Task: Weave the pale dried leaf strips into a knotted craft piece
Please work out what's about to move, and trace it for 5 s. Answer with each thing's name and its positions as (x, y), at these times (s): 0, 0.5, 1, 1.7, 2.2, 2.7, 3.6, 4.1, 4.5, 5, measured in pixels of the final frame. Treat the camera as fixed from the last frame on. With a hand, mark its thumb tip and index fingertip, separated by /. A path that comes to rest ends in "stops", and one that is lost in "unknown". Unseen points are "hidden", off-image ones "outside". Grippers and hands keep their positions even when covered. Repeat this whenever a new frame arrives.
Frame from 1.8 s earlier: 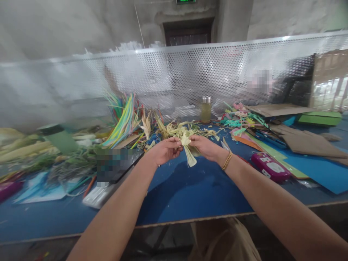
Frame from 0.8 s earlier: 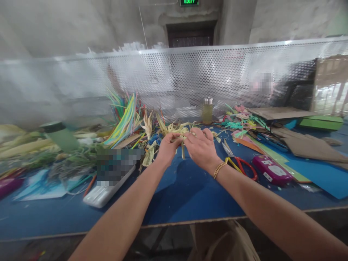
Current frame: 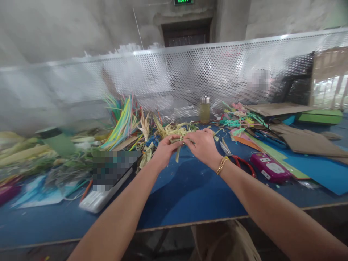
left hand: (184, 143)/(181, 139) (181, 141)/(180, 137) (179, 142)/(176, 139) (174, 136)/(170, 136) (175, 138)/(171, 137) (185, 145)/(182, 145) (183, 144)/(181, 148) (183, 143)/(180, 144) (183, 140)/(180, 144) (183, 139)/(181, 144)

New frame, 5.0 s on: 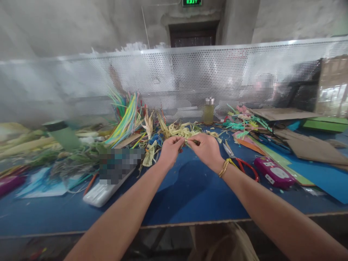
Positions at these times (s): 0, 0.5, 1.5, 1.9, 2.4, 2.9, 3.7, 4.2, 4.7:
pale knotted leaf-strip piece: (185, 141) (188, 141) (188, 142) (187, 142) (188, 142) (187, 142) (188, 139) (187, 143) (189, 147)
left hand: (187, 139)/(185, 143) (188, 143)/(188, 142) (186, 146)/(188, 146) (187, 145)/(187, 142) (186, 143)/(187, 141) (186, 142)/(185, 139) (190, 144)/(184, 136) (188, 144)/(182, 137) (190, 148)/(183, 141)
right hand: (189, 142)/(187, 143) (193, 142)/(193, 146) (191, 145)/(191, 148) (190, 146)/(189, 148) (190, 143)/(189, 145) (190, 142)/(189, 142) (191, 141)/(193, 136) (192, 138)/(191, 141) (192, 146)/(190, 147)

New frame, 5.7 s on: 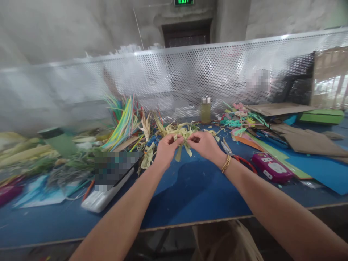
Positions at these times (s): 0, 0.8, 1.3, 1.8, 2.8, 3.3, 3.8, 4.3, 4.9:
pale knotted leaf-strip piece: (183, 143) (182, 145) (183, 149) (182, 150) (181, 149) (183, 150) (186, 150) (189, 156) (190, 158)
left hand: (184, 140)/(182, 139) (184, 145)/(181, 137) (184, 147)/(180, 142) (186, 148)/(182, 146) (186, 145)/(183, 145) (187, 151)/(184, 149) (188, 150)/(188, 149) (192, 156)/(188, 155) (196, 159)/(190, 158)
right hand: (188, 142)/(188, 144) (185, 146)/(183, 142) (187, 147)/(183, 149) (185, 146)/(188, 149) (187, 149)/(190, 153) (191, 143)/(193, 148) (188, 142)/(187, 147) (184, 147)/(186, 147) (186, 140)/(188, 142)

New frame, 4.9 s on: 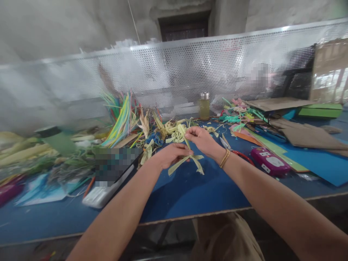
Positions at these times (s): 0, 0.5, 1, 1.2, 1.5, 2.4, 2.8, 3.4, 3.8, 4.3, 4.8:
pale knotted leaf-strip piece: (189, 154) (183, 145) (184, 140) (185, 141) (187, 140) (186, 141) (184, 142) (184, 142) (185, 139) (184, 142) (187, 145)
left hand: (195, 154)/(189, 154) (188, 144)/(184, 144) (187, 142)/(184, 146) (186, 141)/(183, 147) (184, 141)/(181, 145) (177, 134)/(180, 134) (183, 139)/(184, 139) (184, 141)/(182, 146) (185, 139)/(185, 140) (186, 144)/(184, 144) (189, 148)/(187, 149)
right hand: (185, 136)/(187, 138) (184, 147)/(180, 140) (185, 141)/(189, 139) (185, 143)/(187, 142) (185, 141)/(192, 141) (191, 148)/(187, 139) (189, 146)/(188, 143) (189, 143)/(189, 142) (188, 144)/(186, 140) (188, 143)/(188, 144) (186, 140)/(190, 143)

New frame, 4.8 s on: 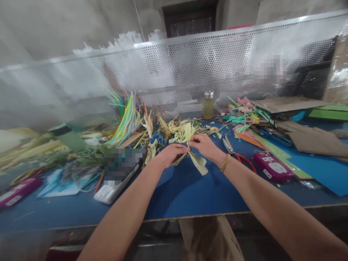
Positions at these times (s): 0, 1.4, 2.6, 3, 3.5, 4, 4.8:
left hand: (191, 152)/(189, 152) (189, 150)/(183, 153) (190, 151)/(188, 155) (190, 155)/(190, 157) (184, 150)/(180, 144) (184, 150)/(175, 145) (181, 148)/(175, 144)
right hand: (188, 144)/(192, 147) (189, 148)/(190, 151) (186, 146)/(189, 150) (185, 144)/(189, 148) (185, 146)/(186, 150) (186, 151)/(188, 151) (187, 148)/(189, 149)

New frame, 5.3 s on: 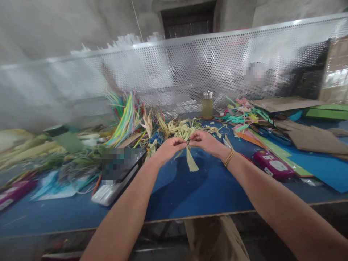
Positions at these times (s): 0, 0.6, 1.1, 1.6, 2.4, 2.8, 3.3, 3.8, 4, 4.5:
pale knotted leaf-strip piece: (188, 146) (184, 143) (186, 143) (185, 141) stops
left hand: (188, 145)/(187, 145) (187, 143)/(181, 138) (187, 144)/(185, 140) (184, 143)/(185, 143) (182, 145)/(184, 146) (183, 140)/(182, 138) (182, 139)/(184, 137) (185, 139)/(183, 137) (185, 140)/(182, 139) (185, 141)/(183, 142)
right hand: (189, 145)/(191, 140) (186, 145)/(189, 141) (190, 143)/(191, 145) (189, 140)/(189, 143) (190, 141)/(190, 143) (194, 137)/(192, 139) (194, 136)/(191, 137) (193, 138)/(188, 139) (191, 140)/(188, 141) (187, 139)/(187, 140)

